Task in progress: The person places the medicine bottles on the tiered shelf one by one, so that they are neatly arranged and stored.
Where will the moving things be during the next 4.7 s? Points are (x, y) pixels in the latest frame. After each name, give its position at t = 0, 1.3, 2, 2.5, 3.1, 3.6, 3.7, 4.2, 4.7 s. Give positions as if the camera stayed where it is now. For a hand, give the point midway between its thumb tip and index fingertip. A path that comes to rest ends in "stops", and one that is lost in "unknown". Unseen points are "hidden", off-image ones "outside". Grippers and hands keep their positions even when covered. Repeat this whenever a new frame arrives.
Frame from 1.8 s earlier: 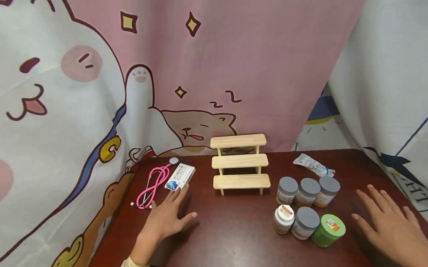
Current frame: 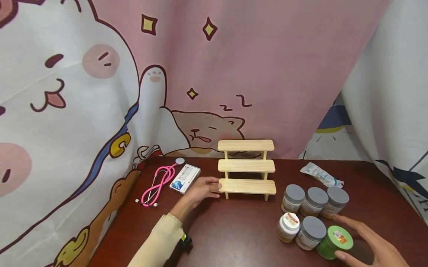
green bottle: (334, 243) (349, 227) (305, 176) (268, 146) (240, 133) (230, 133) (229, 133) stops
right hand: (339, 233) (351, 218) (312, 170) (274, 141) (244, 126) (232, 125) (232, 125) (228, 125) (227, 127)

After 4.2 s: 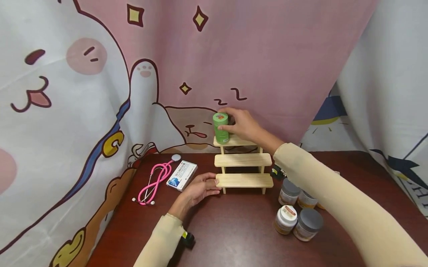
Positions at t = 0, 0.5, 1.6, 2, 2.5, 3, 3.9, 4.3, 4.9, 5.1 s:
gray-lidded jar with orange and white label: (308, 225) (308, 225) (308, 225) (308, 225) (308, 225) (308, 225) (307, 224) (307, 225) (313, 227) (318, 224)
right hand: (223, 120) (223, 122) (238, 134) (253, 155) (278, 184) (301, 206) (308, 216) (311, 219) (318, 216) (324, 212)

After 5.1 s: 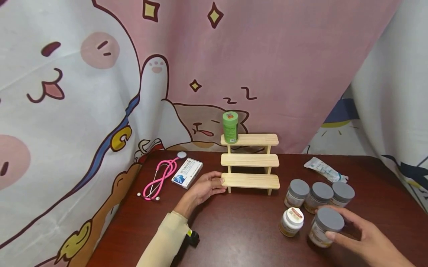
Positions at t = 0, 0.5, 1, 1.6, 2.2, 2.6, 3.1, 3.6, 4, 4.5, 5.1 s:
gray-lidded jar with orange and white label: (326, 228) (335, 206) (317, 176) (286, 145) (262, 129) (253, 128) stops
right hand: (332, 216) (340, 195) (324, 167) (291, 136) (266, 123) (257, 120) (254, 119) (255, 123) (260, 131) (271, 159) (298, 204)

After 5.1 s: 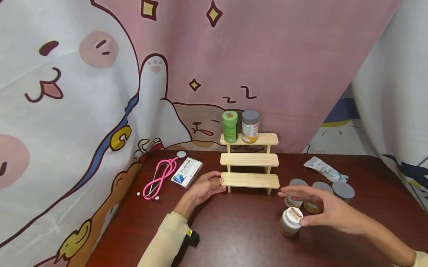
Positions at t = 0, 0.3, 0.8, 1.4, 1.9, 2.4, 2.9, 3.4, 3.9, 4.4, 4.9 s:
white bottle with yellow label: (291, 222) (291, 222) (291, 222) (290, 222) (290, 190) (282, 145) (272, 130) (270, 127) stops
right hand: (297, 204) (297, 212) (297, 216) (295, 212) (296, 180) (287, 137) (277, 121) (275, 117) stops

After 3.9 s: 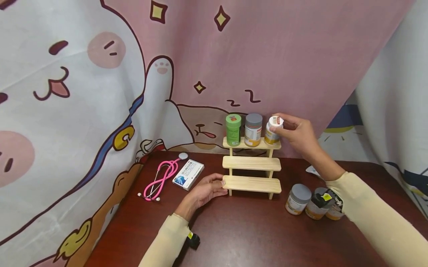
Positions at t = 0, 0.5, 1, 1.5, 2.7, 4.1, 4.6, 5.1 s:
gray-lidded jar with orange and white label: (335, 212) (335, 212) (335, 212) (335, 212) (335, 212) (335, 212) (340, 201) (343, 203)
right hand: (277, 122) (278, 119) (276, 120) (277, 123) (320, 158) (346, 197) stops

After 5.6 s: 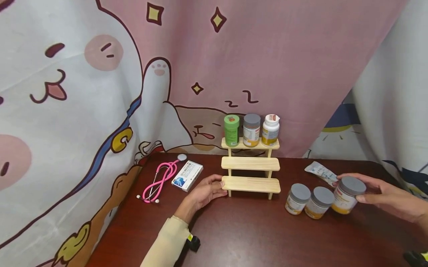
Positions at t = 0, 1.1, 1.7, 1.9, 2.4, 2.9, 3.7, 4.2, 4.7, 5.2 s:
gray-lidded jar with orange and white label: (348, 195) (320, 163) (286, 155) (275, 154) (257, 152) (243, 155) (233, 153) stops
right hand: (353, 186) (326, 154) (291, 147) (281, 147) (262, 146) (248, 149) (237, 146) (236, 145) (237, 145) (246, 156)

